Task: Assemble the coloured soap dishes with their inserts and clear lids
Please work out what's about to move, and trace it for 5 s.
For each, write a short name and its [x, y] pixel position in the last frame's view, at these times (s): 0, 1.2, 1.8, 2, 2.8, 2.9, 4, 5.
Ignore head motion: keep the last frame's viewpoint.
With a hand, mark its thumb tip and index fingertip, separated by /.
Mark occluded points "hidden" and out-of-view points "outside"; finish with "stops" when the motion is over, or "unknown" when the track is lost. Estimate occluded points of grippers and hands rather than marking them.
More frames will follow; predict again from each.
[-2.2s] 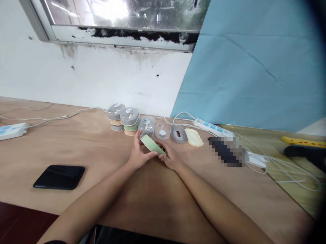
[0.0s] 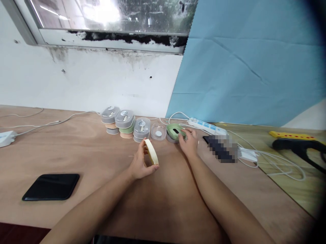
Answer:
cream soap dish insert: [151, 152] [153, 152] [153, 151] [146, 149] [205, 129] [200, 129] [189, 135] [189, 134]
left hand: [158, 166]/[146, 138] [158, 166]/[146, 138] [158, 164]/[145, 138] [153, 158]/[136, 136] [148, 150]/[142, 136] [148, 150]/[143, 137] [145, 146]/[141, 136] [145, 140]/[138, 128]
right hand: [181, 134]/[181, 130] [175, 137]/[177, 137] [176, 137]/[178, 133] [159, 163]/[160, 149] [201, 137]/[204, 135] [199, 137]/[202, 134] [190, 137]/[191, 134] [189, 137]/[190, 136]

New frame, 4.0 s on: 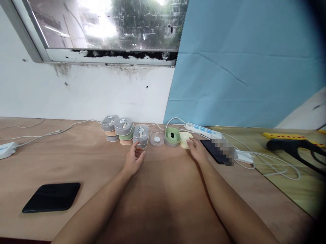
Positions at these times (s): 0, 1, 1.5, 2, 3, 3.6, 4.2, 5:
grey soap dish shell: [141, 134] [141, 134] [145, 140] [145, 146] [150, 160] [150, 163] stops
clear soap dish lid: [141, 130] [141, 130] [144, 135] [143, 141] [153, 145] [156, 138] stops
left hand: [144, 152]/[139, 142] [144, 146]/[137, 134] [147, 147]/[138, 136] [145, 155]/[133, 140] [149, 165]/[141, 142] [149, 167]/[147, 152] stops
right hand: [187, 141]/[188, 139] [186, 142]/[187, 140] [186, 142]/[188, 140] [190, 139]/[191, 136] [167, 149]/[162, 144] [163, 143]/[164, 139] [156, 153]/[154, 148] [162, 147]/[163, 143]

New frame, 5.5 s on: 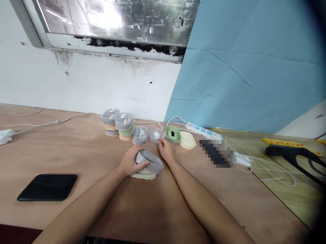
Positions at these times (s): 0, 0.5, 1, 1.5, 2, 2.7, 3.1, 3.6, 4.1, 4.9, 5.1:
grey soap dish shell: [150, 161] [151, 162] [150, 161] [148, 162] [147, 163] [147, 164] [145, 160] [139, 149] [136, 145] [139, 149] [140, 149]
cream soap dish insert: [144, 175] [144, 175] [144, 175] [144, 175] [144, 175] [144, 175] [144, 175] [139, 170] [175, 146] [188, 139] [189, 139]
left hand: [148, 163]/[146, 150] [148, 163]/[146, 149] [147, 163]/[146, 150] [148, 164]/[146, 150] [148, 164]/[146, 150] [147, 164]/[146, 150] [145, 160]/[142, 146] [136, 149]/[133, 140] [126, 145]/[122, 134] [131, 148]/[126, 136] [132, 148]/[128, 136]
right hand: [159, 142]/[157, 140] [157, 143]/[156, 140] [152, 141]/[152, 138] [149, 138]/[152, 138] [151, 137]/[153, 138] [153, 138]/[154, 137] [160, 145]/[158, 143] [146, 189]/[143, 164] [195, 148]/[183, 148] [197, 143]/[197, 143] [194, 143]/[192, 143]

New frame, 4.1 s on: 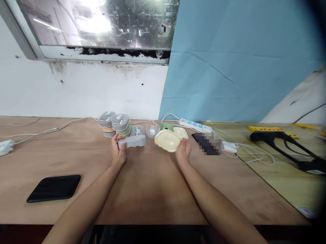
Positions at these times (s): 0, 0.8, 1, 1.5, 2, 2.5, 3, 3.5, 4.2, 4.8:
grey soap dish shell: [132, 142] [136, 145] [136, 145] [138, 147] [140, 149] [170, 126] stops
cream soap dish insert: [168, 140] [180, 133] stops
left hand: [123, 143]/[119, 134] [129, 145]/[123, 135] [129, 145]/[125, 135] [131, 147]/[131, 139] [129, 141]/[131, 140] [137, 149]/[137, 143] [141, 152]/[141, 151] [141, 151]/[141, 151] [136, 146]/[134, 141] [145, 145]/[145, 137]
right hand: [185, 139]/[175, 141] [188, 136]/[188, 136] [185, 136]/[184, 137] [148, 156]/[149, 147] [149, 161]/[148, 148] [170, 134]/[172, 132] [170, 134]/[170, 132] [169, 133]/[169, 131] [168, 133]/[167, 132] [164, 138]/[162, 138]

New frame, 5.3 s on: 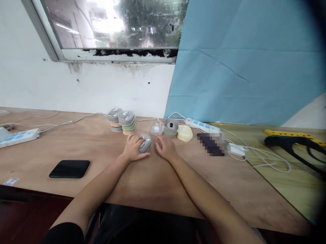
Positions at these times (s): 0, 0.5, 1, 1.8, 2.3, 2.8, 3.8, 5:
grey soap dish shell: [145, 144] [145, 147] [148, 156] [148, 156] [148, 156] [148, 156] [142, 141] [144, 141]
clear soap dish lid: [145, 140] [146, 143] [149, 137] [153, 128] stops
cream soap dish insert: hidden hidden [147, 156] [147, 156] [147, 156] [147, 156] [146, 140] [194, 123]
left hand: [148, 154]/[146, 141] [146, 154]/[147, 143] [143, 142]/[141, 134] [140, 138]/[144, 140] [144, 145]/[146, 143] [145, 147]/[145, 143] [143, 140]/[142, 137] [145, 145]/[144, 136]
right hand: [158, 143]/[154, 136] [149, 153]/[148, 140] [158, 138]/[158, 133] [155, 138]/[154, 136] [159, 134]/[158, 129] [159, 135]/[160, 128] [151, 152]/[151, 143] [193, 131]/[193, 131]

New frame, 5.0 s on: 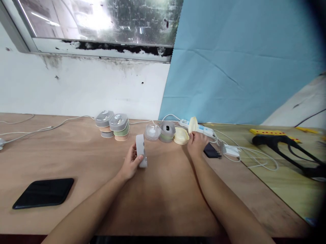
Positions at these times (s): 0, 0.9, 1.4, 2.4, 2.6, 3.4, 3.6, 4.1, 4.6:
grey soap dish shell: [141, 150] [140, 149] [140, 140] [170, 124] stops
cream soap dish insert: [193, 126] [179, 133] [182, 133] stops
grey soap dish with clear lid: [119, 122] [119, 122] [119, 122] [119, 122] [119, 122] [119, 122] [118, 122] [118, 129] [146, 158]
left hand: [142, 155]/[140, 142] [141, 153]/[137, 141] [133, 149]/[133, 140] [141, 153]/[138, 142] [141, 153]/[138, 142] [126, 132]/[114, 122] [125, 129]/[113, 119] [124, 141]/[113, 132] [141, 170]/[141, 152]
right hand: [191, 134]/[190, 134] [174, 142]/[177, 134] [152, 153]/[145, 148] [174, 134]/[169, 128] [174, 134]/[169, 128] [160, 143]/[157, 140] [161, 143]/[158, 140] [159, 146]/[156, 143] [159, 153]/[155, 148]

